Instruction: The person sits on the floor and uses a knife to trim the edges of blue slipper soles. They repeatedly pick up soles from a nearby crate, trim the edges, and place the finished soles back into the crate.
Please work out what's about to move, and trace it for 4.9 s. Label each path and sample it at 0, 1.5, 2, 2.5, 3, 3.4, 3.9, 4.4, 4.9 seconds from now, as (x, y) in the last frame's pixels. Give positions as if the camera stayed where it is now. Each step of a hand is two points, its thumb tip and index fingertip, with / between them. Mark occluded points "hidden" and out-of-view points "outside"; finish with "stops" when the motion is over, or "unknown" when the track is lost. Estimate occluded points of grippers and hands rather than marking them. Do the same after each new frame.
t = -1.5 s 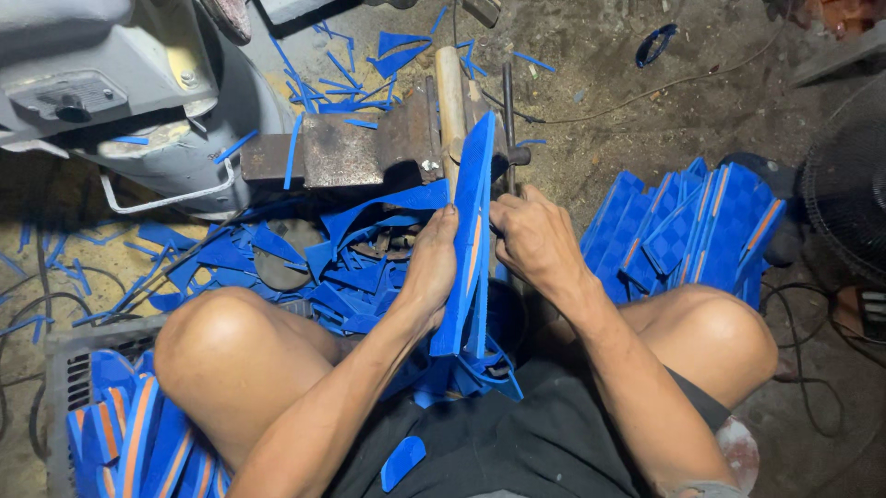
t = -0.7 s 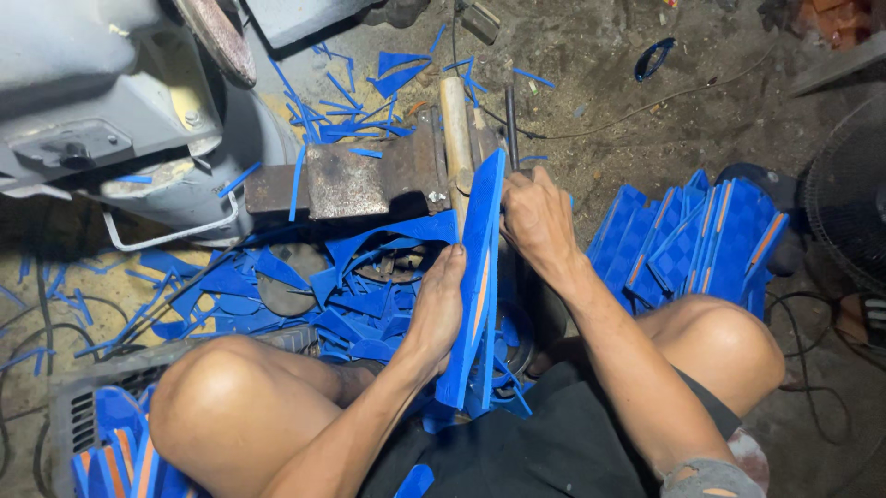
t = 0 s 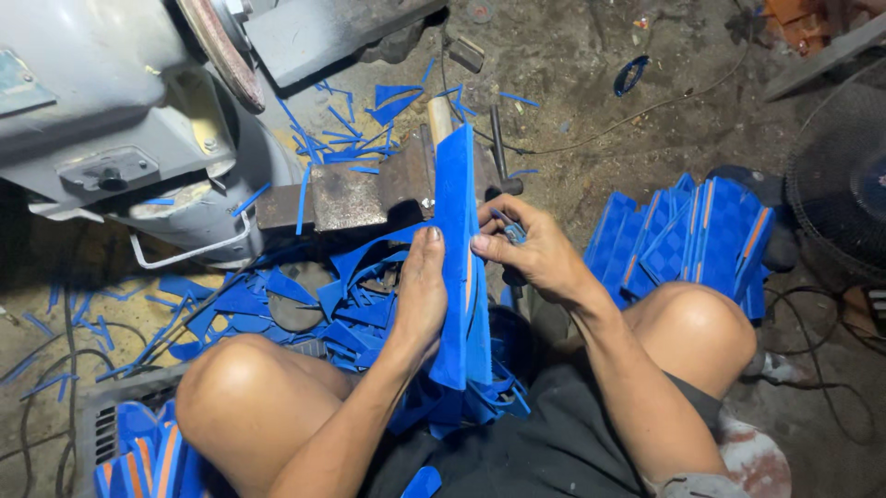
blue slipper sole with orange stripe: (458, 257) (414, 186) (431, 200) (434, 207) (440, 202) (438, 197) (459, 204) (485, 237) (483, 251)
blue-handled knife: (512, 232) (506, 293) (515, 278) (521, 271) (522, 258) (530, 262) hidden hidden hidden
left hand: (434, 231)/(458, 228) (371, 179)/(413, 168) (386, 192)/(427, 182) (390, 193)/(420, 187) (399, 192)/(413, 193) (399, 191)/(426, 187) (427, 204)/(451, 196) (452, 227)/(472, 222) (460, 227)/(492, 236)
right hand: (475, 246)/(474, 227) (494, 283)/(482, 255) (487, 289)/(479, 253) (493, 271)/(484, 244) (492, 285)/(493, 276) (489, 297)/(489, 284) (476, 274)/(480, 248) (492, 252)/(499, 244) (492, 244)/(504, 241)

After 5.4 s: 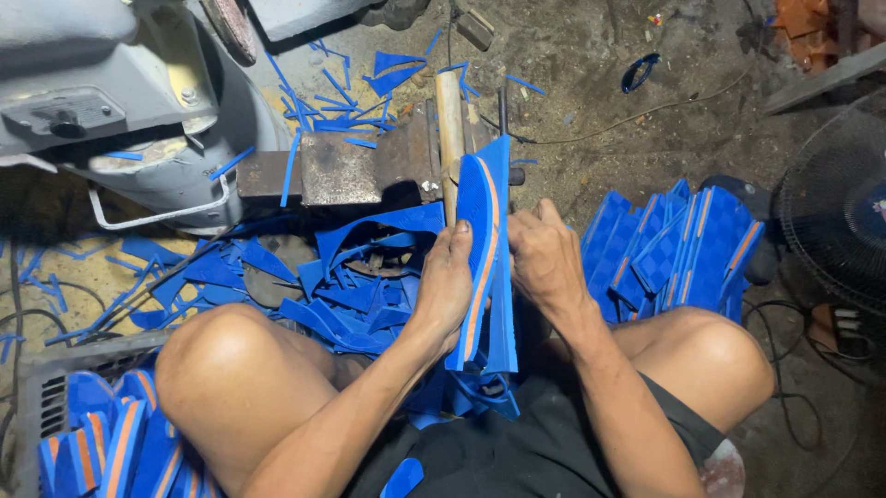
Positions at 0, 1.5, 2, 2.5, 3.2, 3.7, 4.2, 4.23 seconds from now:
blue slipper sole with orange stripe: (485, 256) (459, 251) (477, 232) (498, 224) (415, 201) (429, 179) (458, 205) (458, 205)
blue-handled knife: hidden hidden (530, 164) (554, 232) (534, 290) (533, 274) stops
left hand: (464, 223)/(483, 240) (439, 234)/(458, 251) (453, 230)/(472, 228) (437, 207)/(461, 197) (394, 195)/(426, 170) (409, 200)/(413, 182) (434, 218)/(455, 233) (434, 217)/(455, 235)
right hand: (497, 237)/(508, 236) (481, 189)/(491, 187) (511, 174)/(512, 184) (542, 172)/(528, 185) (525, 219)/(505, 256) (492, 258)/(506, 245) (519, 283)/(527, 269) (522, 275)/(532, 261)

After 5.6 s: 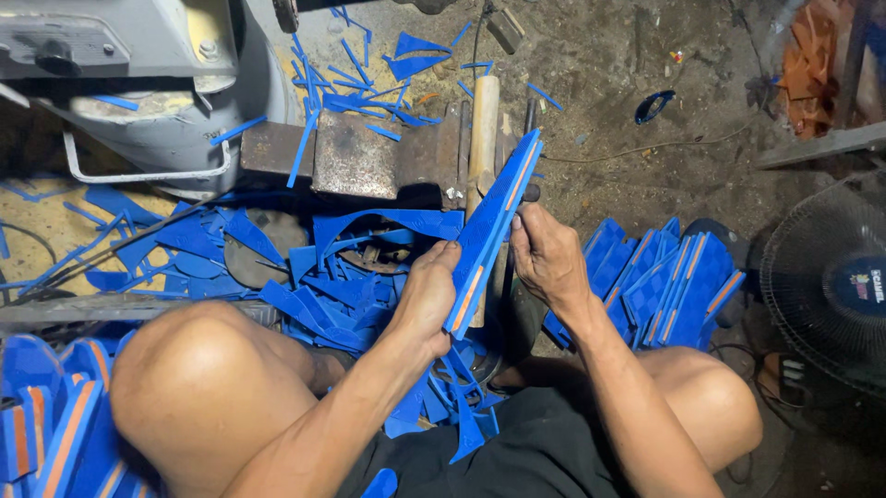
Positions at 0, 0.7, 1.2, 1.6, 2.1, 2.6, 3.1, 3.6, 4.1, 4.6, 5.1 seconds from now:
blue slipper sole with orange stripe: (491, 231) (491, 232) (504, 223) (518, 220) (555, 231) (490, 156) (507, 215) (540, 199) (452, 241) (474, 276) (475, 275)
blue-handled knife: hidden hidden (509, 305) (519, 334) (544, 353) (563, 346) (629, 269) (613, 281) (547, 291) (537, 238) (525, 234)
left hand: (456, 242)/(479, 246) (451, 240)/(471, 245) (460, 237)/(475, 242) (464, 232)/(478, 243) (485, 236)/(492, 252) (434, 188)/(455, 201) (476, 227)/(508, 280) (431, 216)/(480, 231) (424, 199)/(453, 208) (463, 250)/(468, 262) (458, 253)/(472, 271)
right hand: (516, 219)/(516, 218) (499, 230)/(484, 224) (505, 240)/(483, 247) (494, 263)/(492, 287) (507, 293)/(514, 317) (553, 276)/(542, 296) (646, 222)/(624, 201) (668, 220)/(645, 248) (523, 295)/(532, 280) (538, 235)/(537, 229) (521, 235)/(522, 233)

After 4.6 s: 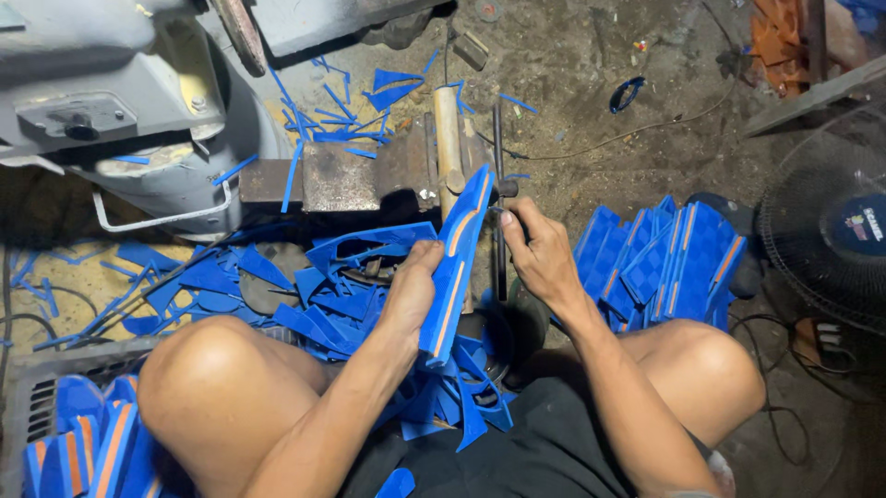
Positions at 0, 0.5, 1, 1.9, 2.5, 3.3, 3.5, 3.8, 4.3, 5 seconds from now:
blue slipper sole with orange stripe: (455, 266) (457, 265) (457, 266) (484, 250) (507, 255) (395, 189) (401, 218) (431, 238) (467, 284) (472, 298)
blue-handled knife: (507, 221) (496, 219) (501, 255) (510, 326) (539, 343) (536, 290) (509, 292) (527, 238) (482, 245) (491, 237)
left hand: (442, 243)/(449, 254) (438, 247)/(454, 262) (433, 246)/(456, 260) (456, 231)/(480, 234) (468, 240)/(483, 229) (389, 178)/(381, 160) (382, 178)/(379, 172) (405, 179)/(416, 185) (437, 200)/(451, 191) (447, 208)/(464, 209)
right hand: (505, 217)/(505, 214) (492, 221)/(493, 219) (480, 226)/(476, 226) (483, 267)/(493, 291) (495, 291)/(501, 313) (509, 317)/(506, 311) (496, 310)/(488, 291) (513, 238)/(517, 244) (477, 256)/(478, 221) (485, 237)/(487, 215)

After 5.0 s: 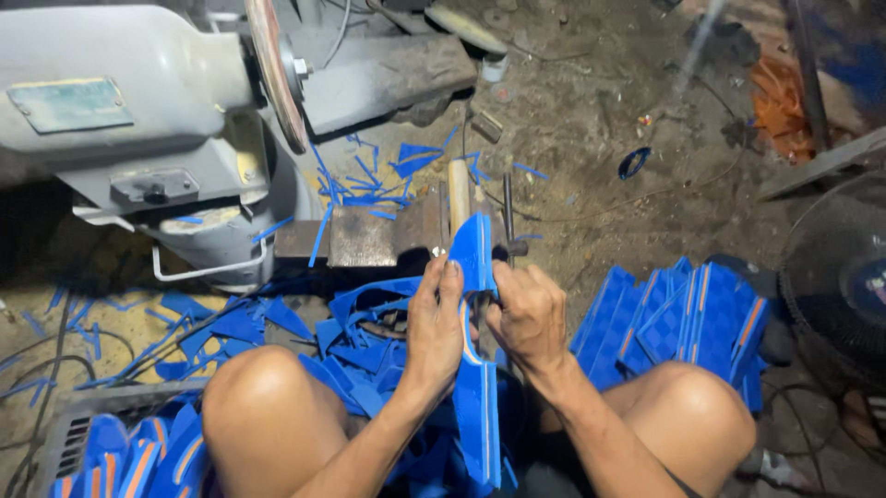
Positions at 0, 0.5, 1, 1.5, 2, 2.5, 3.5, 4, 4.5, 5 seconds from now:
blue slipper sole with orange stripe: (476, 349) (486, 385) (417, 291) (398, 226) (398, 227) (436, 237) (466, 282) (463, 284) (475, 306) (491, 332)
blue-handled knife: (494, 290) (541, 233) (550, 260) (472, 351) (468, 359) (475, 340) (489, 301) (485, 297) (494, 294) (514, 284)
left hand: (454, 263)/(471, 265) (489, 297)/(500, 288) (397, 249)/(457, 266) (386, 235)/(398, 237) (379, 243)/(396, 242) (417, 248)/(434, 248) (460, 269)/(462, 256) (456, 271)/(460, 256) (468, 286)/(471, 272) (491, 311)/(496, 301)
right hand: (490, 291)/(490, 270) (526, 234)/(527, 222) (545, 226)/(519, 232) (463, 356)/(452, 323) (476, 361)/(466, 341) (460, 329)/(467, 314) (486, 312)/(491, 289) (486, 306)/(490, 285) (498, 286)/(504, 270) (524, 239)/(532, 235)

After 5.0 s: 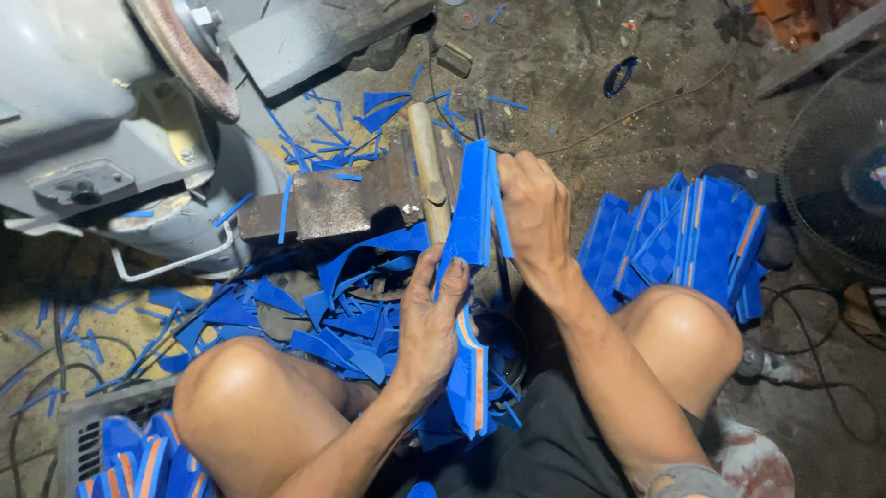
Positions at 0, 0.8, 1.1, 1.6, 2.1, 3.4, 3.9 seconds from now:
blue slipper sole with orange stripe: (468, 288) (351, 161) (351, 190) (346, 200) (365, 200) (410, 239) (449, 293)
blue-handled knife: (486, 234) (517, 211) (447, 316) (438, 323) hidden (494, 263) (510, 250)
left hand: (464, 267)/(471, 254) (300, 226)/(349, 186) (335, 211)/(351, 197) (324, 214)/(359, 198) (345, 218)/(382, 217) (405, 251)/(427, 259) (427, 249)/(462, 271)
right hand: (493, 183)/(502, 177) (488, 211)/(489, 210) (428, 322)/(428, 298) (444, 332)/(433, 308) (440, 316)/(431, 299) (453, 268)/(461, 240) (481, 257)/(480, 227)

